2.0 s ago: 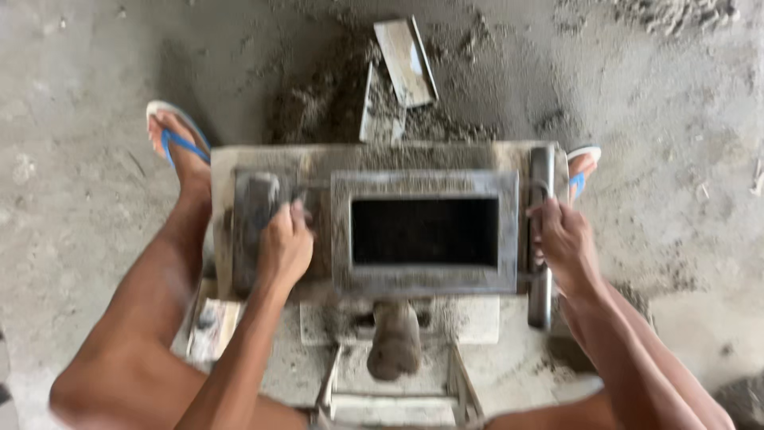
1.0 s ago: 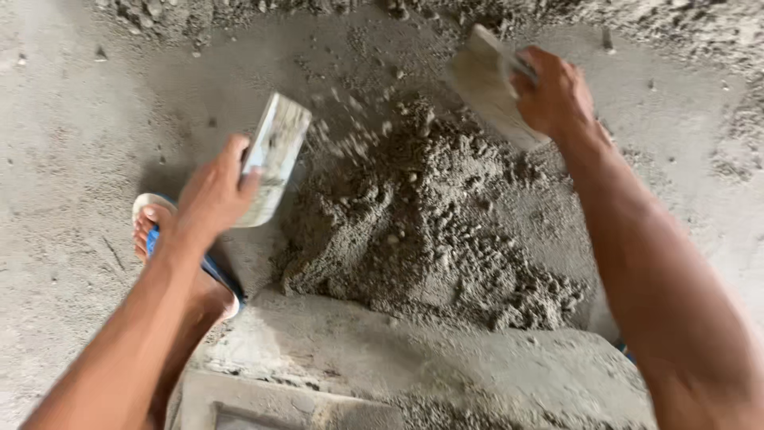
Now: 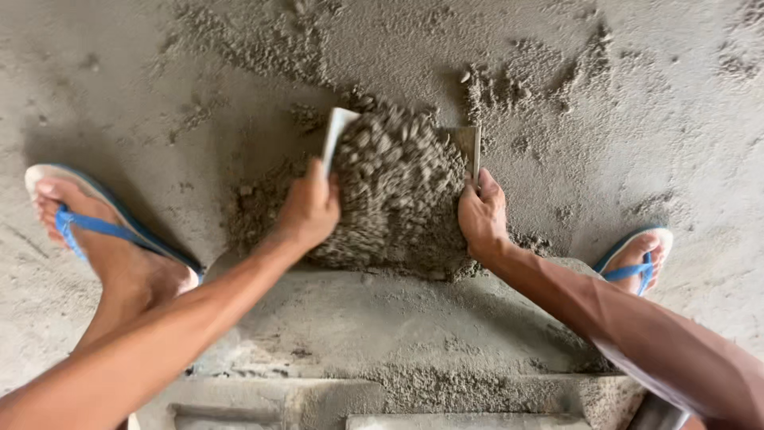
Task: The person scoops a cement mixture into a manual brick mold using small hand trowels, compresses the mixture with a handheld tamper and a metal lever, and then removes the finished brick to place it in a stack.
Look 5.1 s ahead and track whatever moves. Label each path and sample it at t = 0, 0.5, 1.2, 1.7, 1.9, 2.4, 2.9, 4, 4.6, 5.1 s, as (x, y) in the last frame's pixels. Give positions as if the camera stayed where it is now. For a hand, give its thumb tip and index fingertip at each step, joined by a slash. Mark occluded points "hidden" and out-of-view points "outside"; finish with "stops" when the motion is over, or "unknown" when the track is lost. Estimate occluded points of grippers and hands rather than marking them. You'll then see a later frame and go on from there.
white hand scoop: (343, 149) (401, 207) outside outside outside (398, 384) outside outside (379, 418) outside
tan hand scoop: (457, 155) (529, 199) outside outside outside (644, 425) (469, 423) outside (521, 425) outside
left hand: (337, 194)/(331, 186) (385, 289)/(379, 252) outside outside outside outside outside outside outside outside
right hand: (469, 188)/(464, 193) (535, 260)/(529, 228) outside outside outside outside outside outside outside outside

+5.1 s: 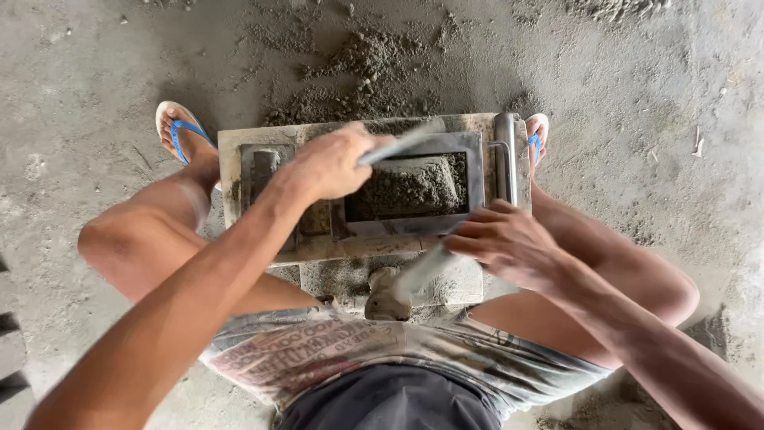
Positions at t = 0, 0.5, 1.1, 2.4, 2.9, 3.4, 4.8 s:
white hand scoop: (396, 143) (269, 215) (372, 79) stops
tan hand scoop: (427, 268) (526, 228) (400, 70) stops
steel rod: (506, 179) (506, 179) (506, 179) (506, 179) (506, 179) (510, 188) (488, 184)
wooden tamper block: hidden (244, 247) hidden (197, 310) (50, 240) (426, 168) (399, 190)
left hand: (367, 177)/(376, 161) (294, 230)/(289, 221) (357, 54)/(341, 54) (231, 297)/(205, 288) (92, 236)/(61, 196) (471, 198)/(448, 156) (370, 234)/(366, 158)
right hand: (459, 248)/(441, 251) (531, 222)/(530, 238) (478, 43)/(486, 35) (167, 287)/(163, 282) (168, 196)/(143, 154) (494, 172)/(515, 167) (466, 198)/(468, 209)

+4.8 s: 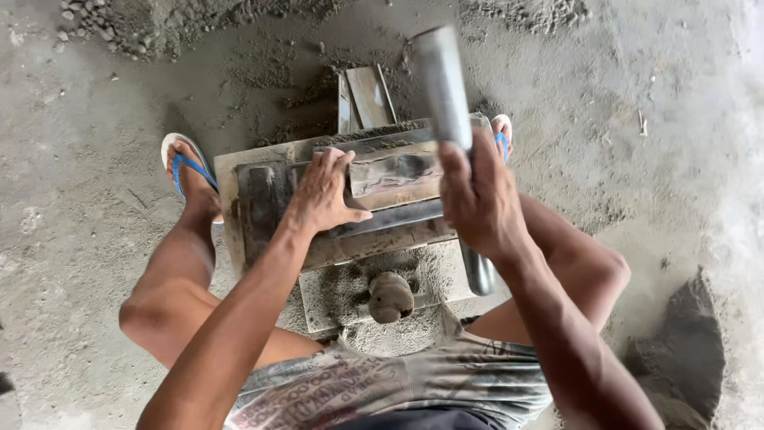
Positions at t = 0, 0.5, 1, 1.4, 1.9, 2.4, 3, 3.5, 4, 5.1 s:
steel rod: (457, 155) (456, 159) (424, 223) (429, 226) (438, 208) (489, 204) (465, 189) stops
wooden tamper block: (384, 182) (383, 180) (390, 176) (386, 182) (380, 184) (388, 176) (387, 176) (130, 248) (229, 343) (222, 309)
left hand: (364, 229)/(351, 161) (366, 224)/(349, 165) (374, 223)/(354, 165) (375, 221)/(359, 163) (382, 214)/(362, 158) (420, 207)/(412, 157) (415, 184)/(404, 155) (128, 266)/(87, 242) (200, 340)/(170, 336) (507, 156)/(484, 122)
right hand: (440, 164)/(444, 174) (431, 185)/(428, 183) (420, 194)/(410, 224) (425, 194)/(418, 224) (436, 193)/(436, 219) (488, 178)/(481, 200) (478, 177)/(470, 146) (128, 253)/(77, 234) (135, 321)/(120, 315) (621, 129)/(639, 110)

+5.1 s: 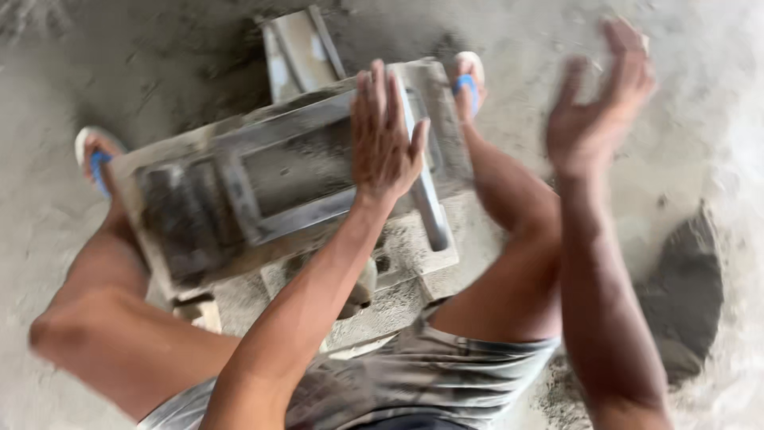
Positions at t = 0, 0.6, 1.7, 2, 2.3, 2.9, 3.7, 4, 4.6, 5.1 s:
flat rectangular steel trowel: hidden (604, 264) (648, 280) (639, 196) (348, 184) (336, 91) (306, 150) (322, 104) (266, 161) (239, 189)
left hand: (430, 127)/(396, 83) (679, 247)/(647, 242) (713, 235)/(676, 220) (497, 143)/(496, 119) (226, 186)/(221, 153) (98, 195)/(98, 153) (198, 178)/(189, 141) (196, 172)/(187, 134) (153, 194)/(147, 151) (147, 194)/(134, 152)
right hand: (573, 76)/(596, 45) (599, 280)/(597, 281) (623, 291)/(624, 296) (604, 223)/(616, 229) (341, 213)/(353, 206) (355, 120)/(358, 108) (312, 152)/(339, 96) (336, 110)/(346, 102) (265, 178)/(292, 171) (246, 206)/(269, 174)

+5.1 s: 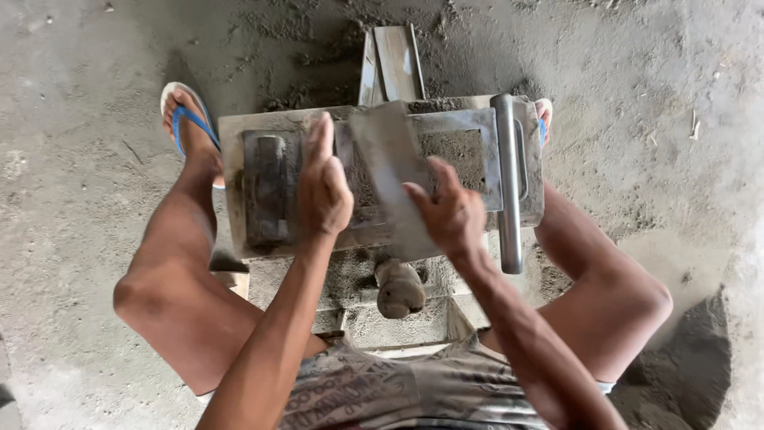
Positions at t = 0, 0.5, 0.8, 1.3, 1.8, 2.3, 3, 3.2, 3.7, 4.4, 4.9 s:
steel rod: (507, 184) (507, 184) (507, 184) (507, 184) (507, 184) (507, 184) (507, 184) (507, 184) (507, 184) (523, 185) (524, 183)
flat rectangular steel trowel: (396, 179) (524, 142) (482, 115) (515, 149) (379, 175) outside hidden hidden hidden hidden hidden
dark metal press plate with handle: (270, 189) (270, 189) (270, 189) (270, 189) (270, 189) (270, 189) (270, 189) (270, 189) (271, 179) (416, 172) (416, 166)
left hand: (330, 165)/(328, 122) (385, 158)/(381, 119) (383, 155)/(382, 115) (381, 163)/(370, 123) (361, 154)/(376, 105) (763, 200)/(751, 193) (672, 199)/(647, 212) (552, 160)/(534, 184) (291, 177)/(250, 188) (449, 196)/(428, 159) (461, 192)/(444, 155)
right hand: (402, 197)/(426, 171) (525, 158)/(542, 147) (502, 127)/(508, 116) (525, 173)/(527, 158) (394, 209)/(396, 179) outside (730, 262)/(714, 271) (624, 182)/(611, 192) (383, 188)/(368, 162) (546, 192)/(531, 195) (551, 183)/(539, 180)

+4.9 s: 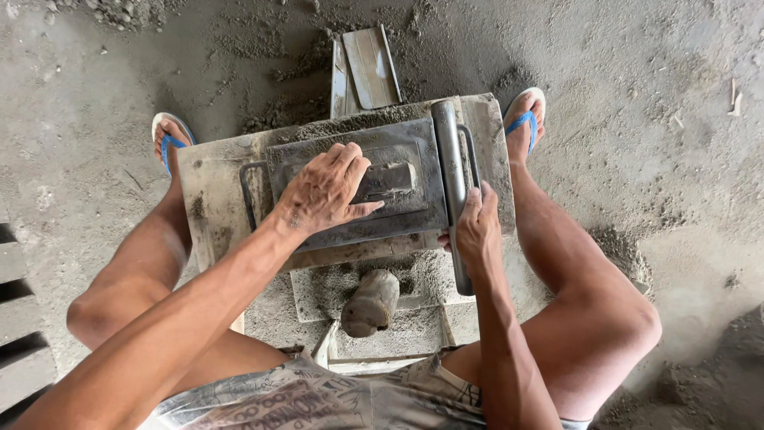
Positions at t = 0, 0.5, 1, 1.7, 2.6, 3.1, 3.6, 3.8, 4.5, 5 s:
steel rod: (456, 197) (464, 237) (353, 241) (353, 231) (384, 237) (361, 220) (375, 257) (365, 245) (485, 164) (468, 170)
left hand: (379, 212)/(361, 175) (386, 211)/(373, 159) (327, 242)/(302, 170) (328, 247)/(301, 177) (328, 243)/(304, 175) (329, 243)/(303, 175) (336, 243)/(308, 174) (333, 240)/(305, 174) (257, 159)/(262, 175) (250, 168)/(251, 178)
right hand: (480, 196)/(480, 190) (467, 207)/(473, 192) (317, 198)/(330, 219) (332, 215)/(343, 242) (364, 207)/(365, 232) (346, 213)/(354, 230) (344, 235)/(358, 257) (342, 243)/(356, 258) (508, 194)/(507, 208) (446, 140)/(444, 142)

